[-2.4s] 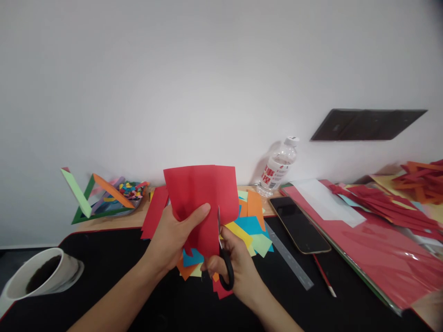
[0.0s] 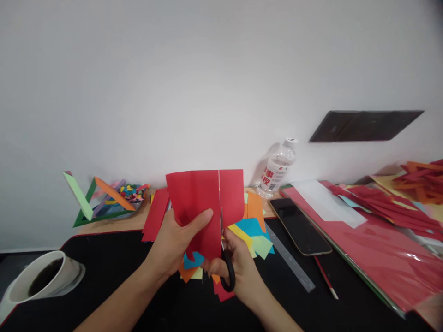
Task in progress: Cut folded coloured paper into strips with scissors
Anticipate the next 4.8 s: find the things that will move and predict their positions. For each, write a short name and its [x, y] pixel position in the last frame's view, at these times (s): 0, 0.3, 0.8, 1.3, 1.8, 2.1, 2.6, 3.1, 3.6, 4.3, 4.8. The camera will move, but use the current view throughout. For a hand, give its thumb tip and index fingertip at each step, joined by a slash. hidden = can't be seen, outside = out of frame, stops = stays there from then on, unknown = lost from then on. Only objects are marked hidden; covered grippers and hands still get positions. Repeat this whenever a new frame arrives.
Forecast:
black-handled scissors: [226, 256] [226, 256] [226, 256] [226, 256] [225, 256] [224, 255] [243, 227] [245, 225] [239, 233] [250, 231] [249, 227]
folded red paper sheet: [196, 207] [197, 207] [197, 207] [197, 208] [198, 210] [198, 209] [174, 198] [189, 210] [194, 214] [191, 209] [169, 196]
red paper strip: hidden hidden hidden hidden hidden hidden [216, 212] [224, 222] [211, 251] [220, 224] [222, 224]
left hand: [212, 209]/[210, 204] [213, 210]/[208, 203] [214, 211]/[208, 205] [214, 210]/[208, 204] [214, 211]/[209, 206] [214, 210]/[210, 205] [193, 198]/[189, 192] [200, 208]/[199, 202] [202, 214]/[204, 206] [202, 209]/[198, 197] [184, 192]/[180, 185]
right hand: [205, 272]/[211, 245] [208, 270]/[211, 244] [214, 266]/[213, 245] [206, 266]/[214, 247] [201, 264]/[216, 249] [200, 259]/[214, 247] [233, 223]/[230, 211] [237, 213]/[235, 216] [221, 231]/[223, 222] [226, 224]/[237, 218] [228, 220]/[236, 215]

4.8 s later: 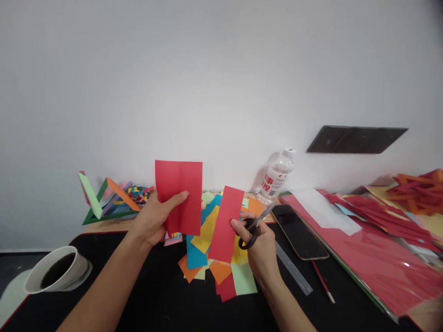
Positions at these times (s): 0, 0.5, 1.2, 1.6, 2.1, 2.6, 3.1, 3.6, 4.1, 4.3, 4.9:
black-handled scissors: [252, 228] [246, 228] [226, 267] [227, 267] [228, 269] [229, 269] [233, 242] [218, 245] [224, 238] [227, 241] [247, 229]
folded red paper sheet: [180, 196] [193, 202] [214, 215] [214, 216] [216, 218] [215, 218] [213, 218] [173, 198] [162, 219] [166, 229] [166, 229]
red paper strip: [226, 224] [225, 251] [225, 251] [225, 251] [225, 251] [225, 251] [225, 251] [208, 238] [211, 238] [212, 241] [231, 214]
left hand: [194, 192]/[189, 187] [206, 198]/[203, 194] [220, 209]/[214, 203] [221, 211]/[214, 203] [222, 213]/[216, 206] [222, 212]/[216, 205] [221, 213]/[215, 205] [186, 192]/[178, 185] [200, 229]/[208, 203] [208, 234]/[211, 231] [232, 232]/[227, 237]
right hand: [232, 220]/[240, 217] [227, 224]/[235, 216] [214, 251]/[213, 244] [216, 251]/[212, 242] [217, 251]/[212, 241] [213, 251]/[212, 241] [216, 242]/[215, 239] [213, 249]/[215, 236] [220, 244]/[220, 238] [215, 240]/[224, 234] [227, 226]/[235, 216]

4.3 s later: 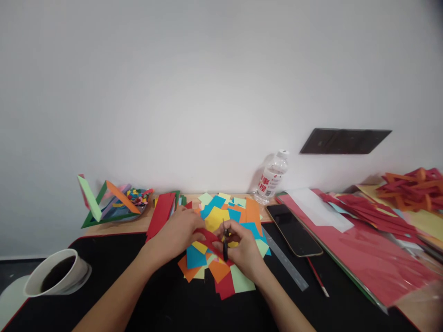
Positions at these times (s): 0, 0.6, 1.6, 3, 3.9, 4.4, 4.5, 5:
black-handled scissors: [225, 240] [244, 227] [229, 263] [236, 232] [233, 228] [240, 230] stops
folded red paper sheet: [156, 231] [156, 231] [156, 231] [156, 231] [221, 202] [212, 222] [211, 222] [209, 216]
red paper strip: [211, 241] [229, 214] [218, 215] [212, 217] [229, 227] stops
left hand: [207, 234]/[210, 230] [230, 230]/[225, 236] [216, 212]/[210, 226] [215, 209]/[212, 222] [198, 205]/[206, 205] [207, 202]/[213, 206] [215, 219]/[215, 219] [214, 215]/[211, 215]
right hand: [213, 239]/[222, 233] [225, 225]/[233, 215] [205, 256]/[211, 241] [223, 226]/[227, 218] [236, 215]/[220, 220] [219, 230]/[227, 218] stops

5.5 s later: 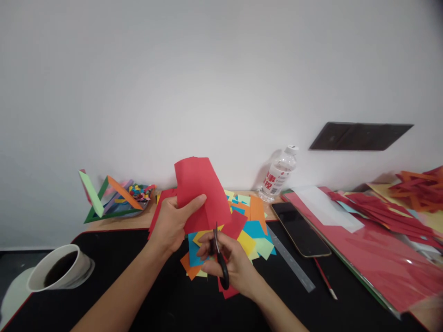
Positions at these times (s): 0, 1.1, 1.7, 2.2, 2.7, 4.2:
left hand: [208, 195]/[205, 195] [210, 200]/[205, 200] [209, 200]/[205, 202] [207, 199]/[204, 201] [208, 198]/[204, 202] [213, 205]/[207, 211]
right hand: [197, 277]/[200, 246] [199, 282]/[202, 253] [200, 278]/[203, 253] [201, 274]/[203, 255] [200, 273]/[205, 258] [199, 268]/[206, 256]

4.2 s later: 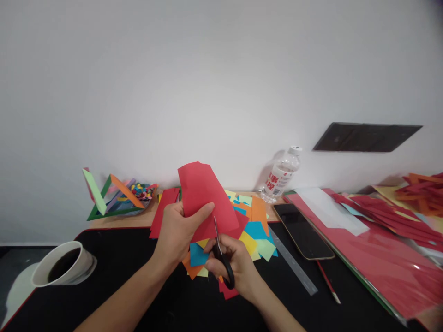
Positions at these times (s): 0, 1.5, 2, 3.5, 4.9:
black-handled scissors: [221, 252] [221, 254] [222, 253] [226, 257] [244, 233]
folded red paper sheet: [206, 201] [206, 206] [207, 206] [213, 212] [214, 192]
left hand: [215, 204]/[209, 210] [214, 203]/[210, 206] [215, 203]/[210, 207] [219, 204]/[215, 216] [216, 200]/[226, 208]
right hand: [199, 268]/[207, 256] [199, 270]/[217, 262] [200, 266]/[210, 262] [202, 267]/[211, 254] [226, 229]/[232, 223]

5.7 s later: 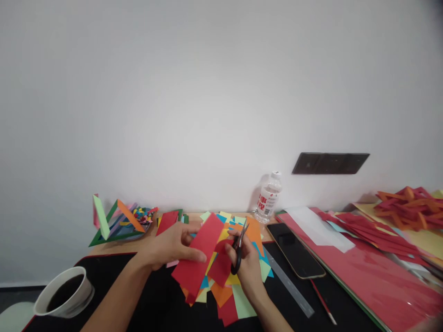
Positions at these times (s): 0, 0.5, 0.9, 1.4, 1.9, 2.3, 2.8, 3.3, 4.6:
black-handled scissors: [238, 247] [235, 251] [235, 249] [236, 260] [228, 272] [214, 297] [213, 301] stops
folded red paper sheet: [199, 255] [209, 225] [206, 222] [201, 227] [193, 239] [186, 234] [190, 244] [189, 248] [191, 249]
left hand: [211, 256]/[213, 245] [215, 228]/[215, 224] [217, 230]/[215, 223] [215, 230]/[210, 223] [202, 242]/[199, 236] [193, 231]/[191, 229] [200, 244]/[198, 248] [200, 246]/[197, 251] [201, 248]/[198, 256]
right hand: [223, 243]/[228, 233] [218, 249]/[221, 239] [217, 246]/[223, 238] [220, 254]/[224, 249] [210, 275]/[218, 261] outside/[198, 301] outside/[199, 304] [197, 331]/[200, 310] [195, 328]/[200, 311]

